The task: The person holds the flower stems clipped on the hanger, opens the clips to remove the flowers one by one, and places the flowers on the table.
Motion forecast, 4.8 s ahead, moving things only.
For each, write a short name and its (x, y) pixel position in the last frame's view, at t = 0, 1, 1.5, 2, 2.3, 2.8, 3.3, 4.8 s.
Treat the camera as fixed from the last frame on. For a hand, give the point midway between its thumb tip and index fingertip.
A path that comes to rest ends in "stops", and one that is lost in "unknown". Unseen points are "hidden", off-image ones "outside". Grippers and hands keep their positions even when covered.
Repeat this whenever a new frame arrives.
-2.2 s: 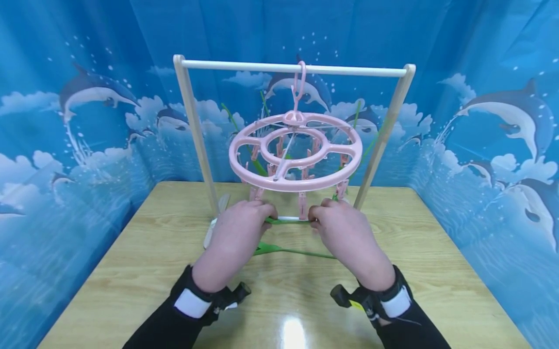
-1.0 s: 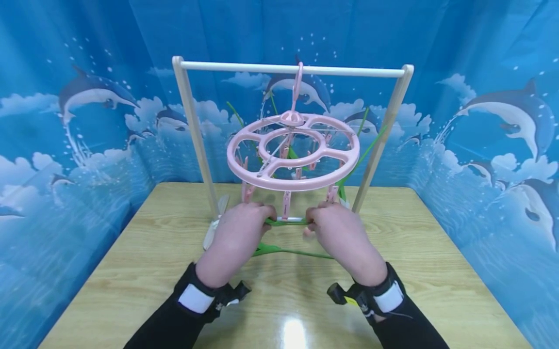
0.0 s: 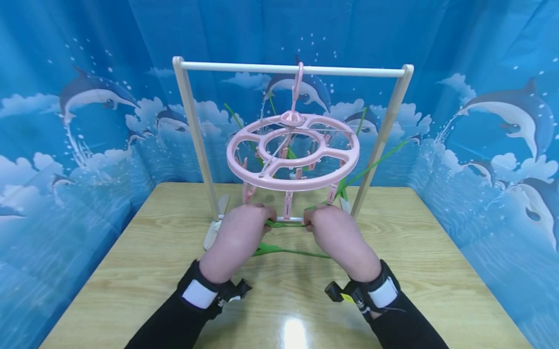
white tulip: (283, 225) (282, 228) (280, 230) (282, 232) (281, 232) (282, 234) (282, 236) (281, 244)
left hand: (273, 228) (274, 230) (272, 231) (274, 233) (272, 234) (273, 234) (274, 234) (269, 242)
right hand: (304, 230) (303, 230) (303, 230) (303, 232) (302, 232) (302, 237) (303, 237) (303, 244)

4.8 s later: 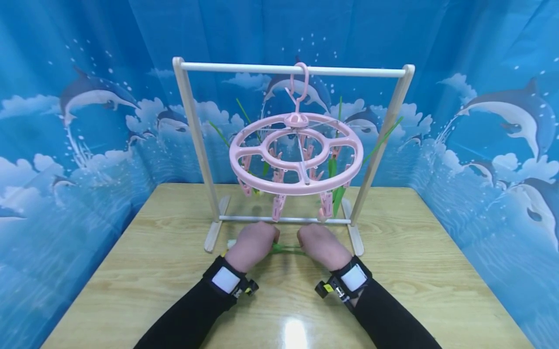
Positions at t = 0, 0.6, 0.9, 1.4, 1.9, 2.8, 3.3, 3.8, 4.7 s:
left hand: (270, 243) (270, 245) (269, 246) (270, 245) (265, 231) (249, 180) (258, 183) (269, 188) (267, 186)
right hand: (304, 245) (304, 248) (302, 247) (301, 246) (288, 249) (267, 241) (285, 217) (302, 194) (306, 191)

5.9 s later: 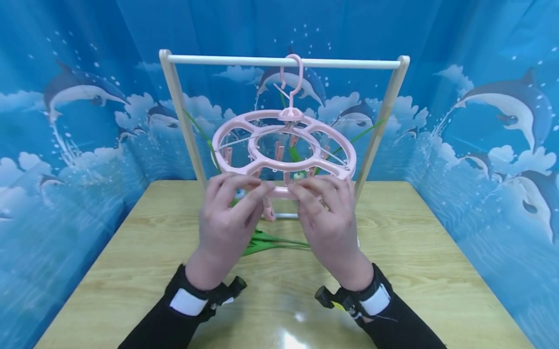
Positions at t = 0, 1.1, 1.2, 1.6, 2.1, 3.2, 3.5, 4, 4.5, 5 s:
left hand: (267, 189) (227, 167) (230, 169) (240, 178) (245, 180) (256, 184) stops
right hand: (292, 189) (310, 184) (310, 184) (308, 186) (304, 184) stops

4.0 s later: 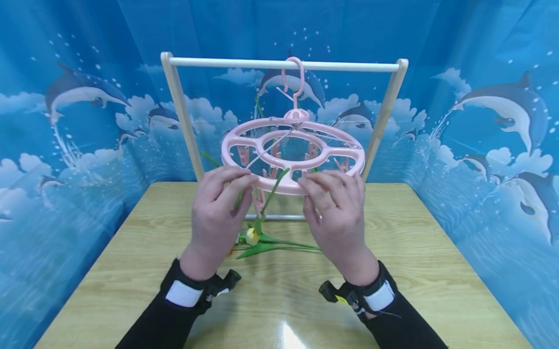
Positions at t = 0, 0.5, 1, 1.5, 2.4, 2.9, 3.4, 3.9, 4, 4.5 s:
yellow tulip: (266, 203) (266, 203) (266, 203) (266, 203) (266, 203) (266, 203) (266, 203) (295, 204) stops
left hand: (252, 182) (256, 183) (256, 183) (263, 185) (253, 179) (258, 183) (272, 203) (281, 224) stops

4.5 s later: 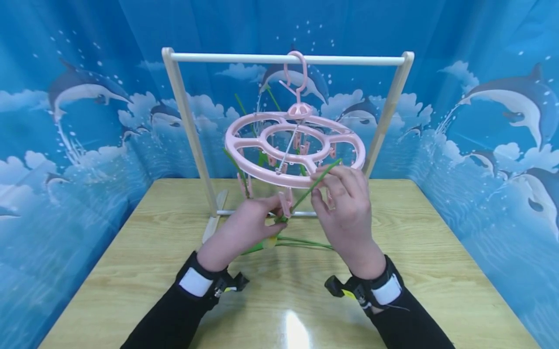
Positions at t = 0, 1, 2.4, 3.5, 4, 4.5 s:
yellow tulip: (298, 202) (290, 209) (281, 215) (282, 219) (278, 220) (283, 219)
left hand: (287, 221) (284, 218) (277, 218) (279, 221) (277, 221) (275, 220)
right hand: (314, 182) (332, 186) (297, 199) (299, 200) (299, 198) (299, 205)

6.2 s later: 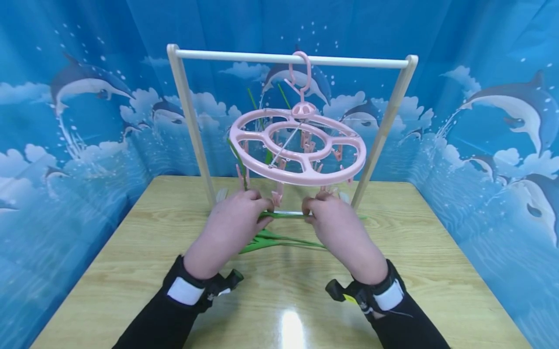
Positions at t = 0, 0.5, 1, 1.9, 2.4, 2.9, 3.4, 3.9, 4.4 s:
yellow tulip: (287, 215) (287, 218) (285, 219) (283, 222) (283, 224) (284, 225) (282, 227) (282, 231) (281, 233)
left hand: (273, 218) (273, 220) (272, 222) (270, 224) (270, 226) (269, 228) (269, 231) (269, 235) (269, 238)
right hand: (301, 217) (301, 222) (300, 224) (297, 223) (296, 224) (296, 224) (296, 226) stops

